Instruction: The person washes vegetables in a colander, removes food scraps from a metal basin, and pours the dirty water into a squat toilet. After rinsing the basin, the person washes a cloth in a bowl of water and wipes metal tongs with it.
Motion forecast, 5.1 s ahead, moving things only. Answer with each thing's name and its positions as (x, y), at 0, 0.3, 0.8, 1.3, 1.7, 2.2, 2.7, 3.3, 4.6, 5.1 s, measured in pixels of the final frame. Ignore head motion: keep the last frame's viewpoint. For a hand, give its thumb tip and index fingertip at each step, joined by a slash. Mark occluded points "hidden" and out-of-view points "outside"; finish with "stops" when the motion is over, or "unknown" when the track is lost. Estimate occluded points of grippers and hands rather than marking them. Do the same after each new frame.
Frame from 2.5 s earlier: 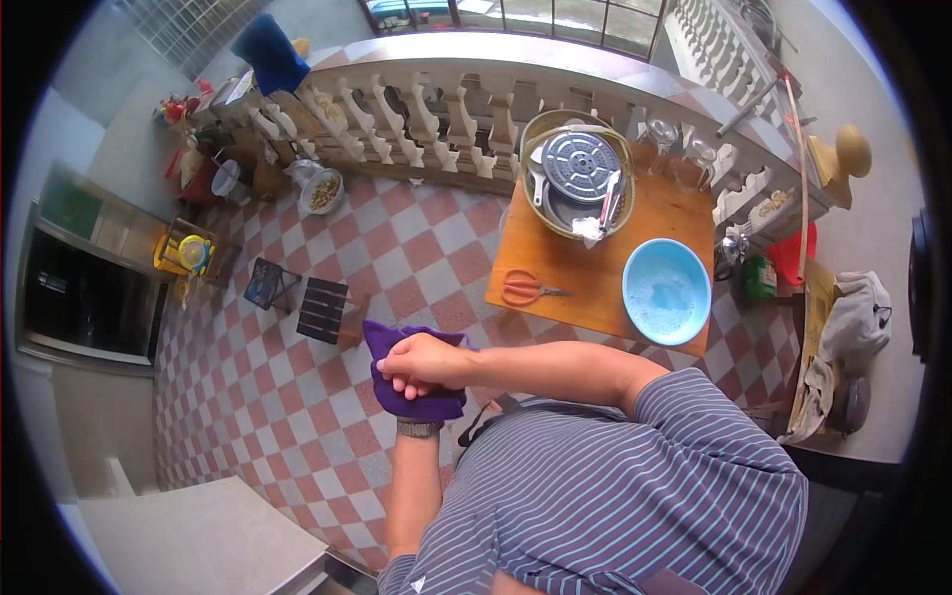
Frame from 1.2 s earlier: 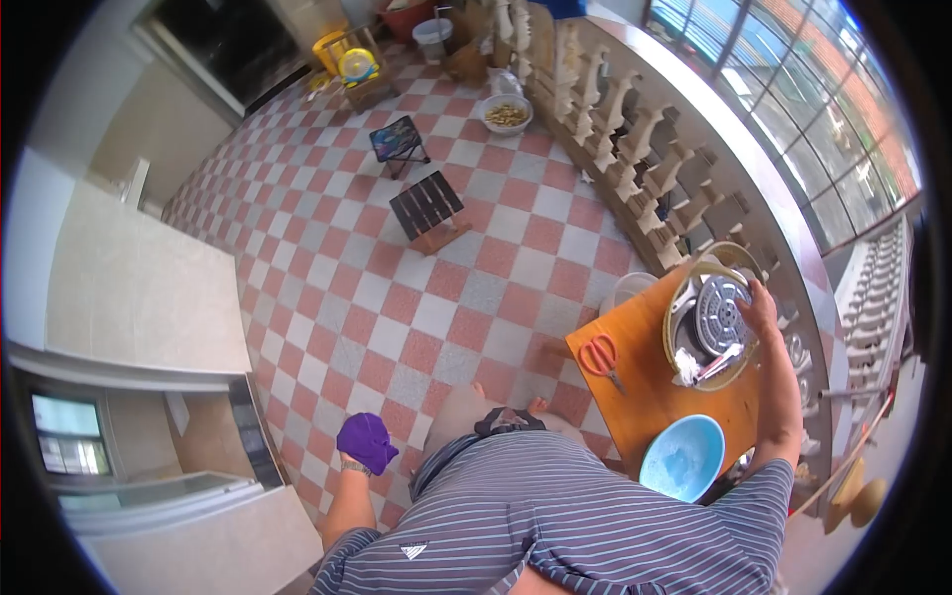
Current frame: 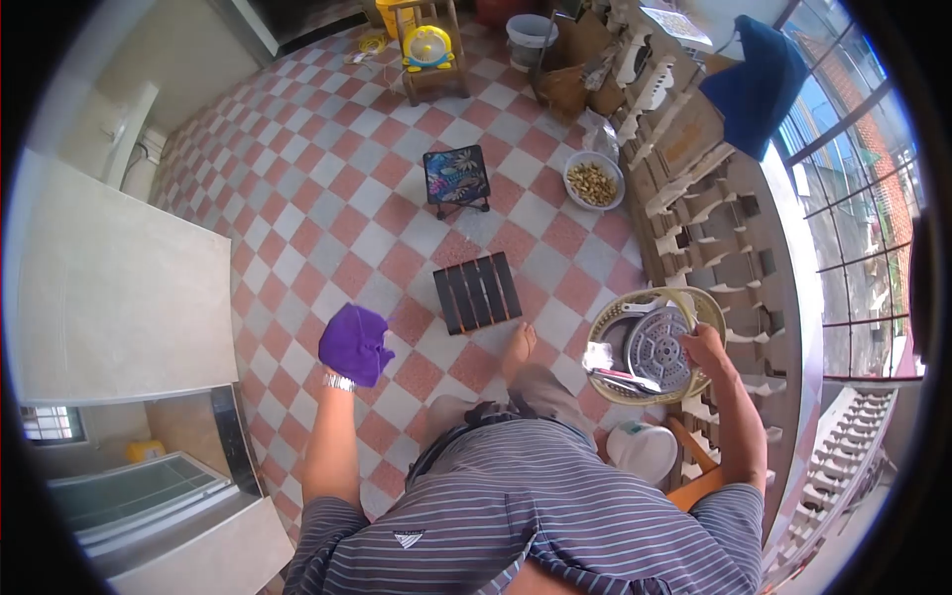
purple cloth: (355, 344) (330, 353) (304, 235) (376, 155) (457, 202) (463, 198) (455, 206) (404, 168) (434, 160) (455, 177)
yellow-green basket of kitchenware: (656, 345) (601, 225) (471, 138) (429, 133) (434, 135) (440, 139) (450, 154) (489, 151) (518, 169) (518, 169)
metal tongs with pink grips: (625, 381) (572, 256) (445, 160) (407, 149) (416, 149) (423, 152) (424, 165) (498, 168) (536, 178) (536, 178)
left hand: (389, 348)/(379, 330) (359, 350)/(345, 335) (333, 231)/(326, 231) (385, 151)/(389, 150) (458, 200)/(463, 208) (469, 199)/(473, 204) (461, 214)/(466, 211) (418, 169)/(422, 160) (444, 158)/(444, 150) (469, 182)/(476, 185)
right hand: (683, 339)/(686, 344) (614, 221)/(617, 226) (489, 131)/(492, 134) (439, 129)/(441, 132) (437, 132)/(441, 137) (441, 141)/(441, 144) (438, 141)/(441, 143) (480, 121)/(493, 131) (494, 141)/(498, 139) (453, 173)/(443, 177)

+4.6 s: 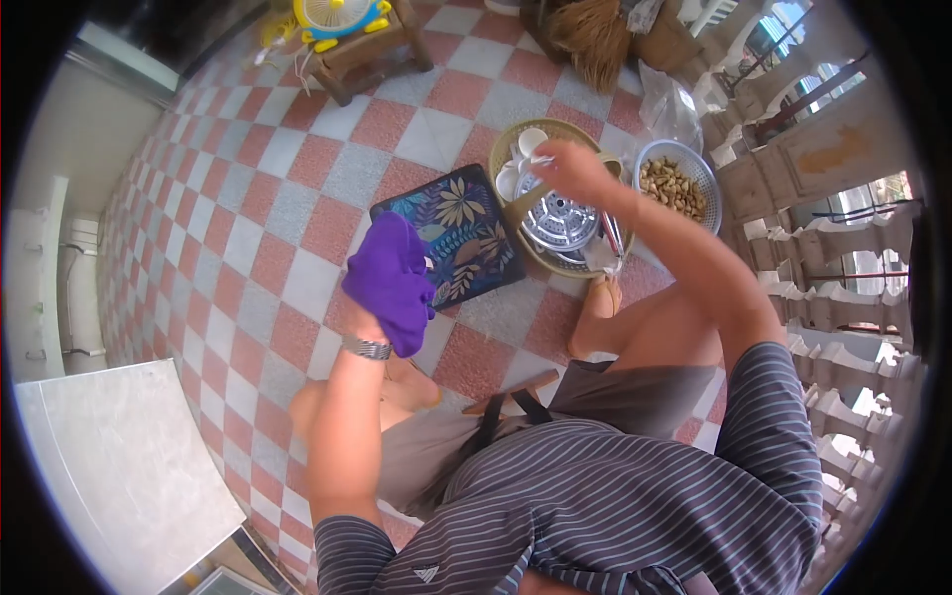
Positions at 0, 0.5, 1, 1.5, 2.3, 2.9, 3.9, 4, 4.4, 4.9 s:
purple cloth: (391, 280) (465, 347) (461, 363) (457, 380) (487, 347) (386, 398) (313, 280) (310, 279) (297, 283) (316, 284)
metal tongs with pink grips: (610, 226) (610, 226) (610, 226) (606, 213) (616, 238) (435, 279) (367, 291) (371, 299) (387, 272) (364, 287)
left hand: (414, 268)/(408, 239) (517, 377)/(535, 378) (418, 354)/(444, 325) (500, 345)/(504, 323) (519, 317)/(520, 291) (434, 353)/(430, 337) (294, 243)/(303, 237) (290, 245)/(298, 239) (267, 257)/(283, 248) (324, 260)/(311, 244)
right hand: (531, 174)/(535, 164) (453, 315)/(427, 334) (427, 389)/(416, 339) (581, 242)/(586, 240) (614, 225)/(618, 233) (495, 358)/(472, 280) (401, 346)/(375, 297) (407, 357)/(381, 304) (424, 335)/(412, 273) (417, 320)/(407, 298)

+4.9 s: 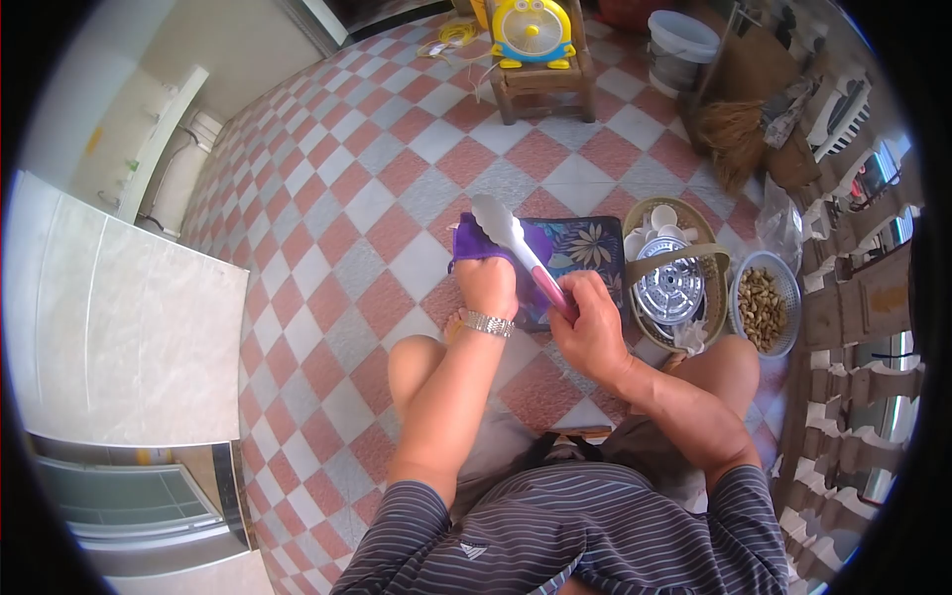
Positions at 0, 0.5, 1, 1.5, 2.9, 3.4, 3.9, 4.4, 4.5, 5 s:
purple cloth: (488, 245) (446, 240) (497, 256) (448, 245) (545, 272) (556, 262) (579, 268) (600, 242) (592, 246) (564, 282)
metal tongs with pink grips: (531, 263) (549, 268) (540, 266) (554, 253) (578, 248) (503, 262) (535, 270) (563, 295) (565, 288) (547, 262)
left hand: (504, 229)/(498, 213) (422, 209)/(451, 213) (506, 227)/(506, 217) (434, 213)/(447, 213) (549, 271)/(560, 252) (539, 281)/(552, 252) (547, 281)/(569, 261) (569, 277)/(573, 260) (572, 275)/(569, 252) (514, 237)/(551, 250)
right hand: (561, 308)/(564, 285) (581, 315)/(587, 298) (566, 311)/(566, 296) (576, 303)/(582, 286) (573, 305)/(567, 284) (576, 303)/(591, 250) (604, 251)/(597, 244) (622, 225)/(611, 210) (602, 240)/(596, 222) (578, 313)/(566, 287)

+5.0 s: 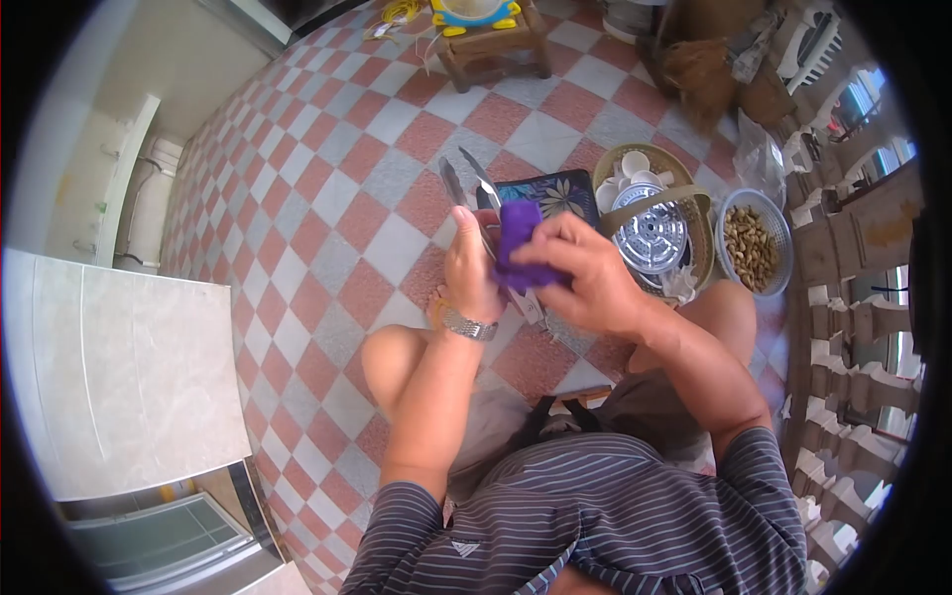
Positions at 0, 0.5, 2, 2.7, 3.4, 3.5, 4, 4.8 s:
purple cloth: (522, 248) (525, 260) (521, 310) (524, 303) (524, 304) (521, 308) (596, 353) (542, 240)
metal tongs with pink grips: (489, 231) (497, 231) (504, 227) (458, 238) (474, 232) (477, 231) (442, 209) (496, 202)
left hand: (463, 207)/(507, 215) (478, 213)/(503, 212) (481, 213)/(501, 219) (443, 203)/(464, 212) (468, 201)/(478, 204) (467, 201)/(479, 207) (411, 217)/(433, 201) (501, 241)/(492, 227)
right hand: (543, 279)/(523, 253) (534, 284)/(521, 252) (526, 286)/(523, 259) (514, 316)/(509, 271) (508, 310)/(524, 284) (506, 311)/(524, 284) (570, 348)/(566, 325) (559, 255)/(550, 198)

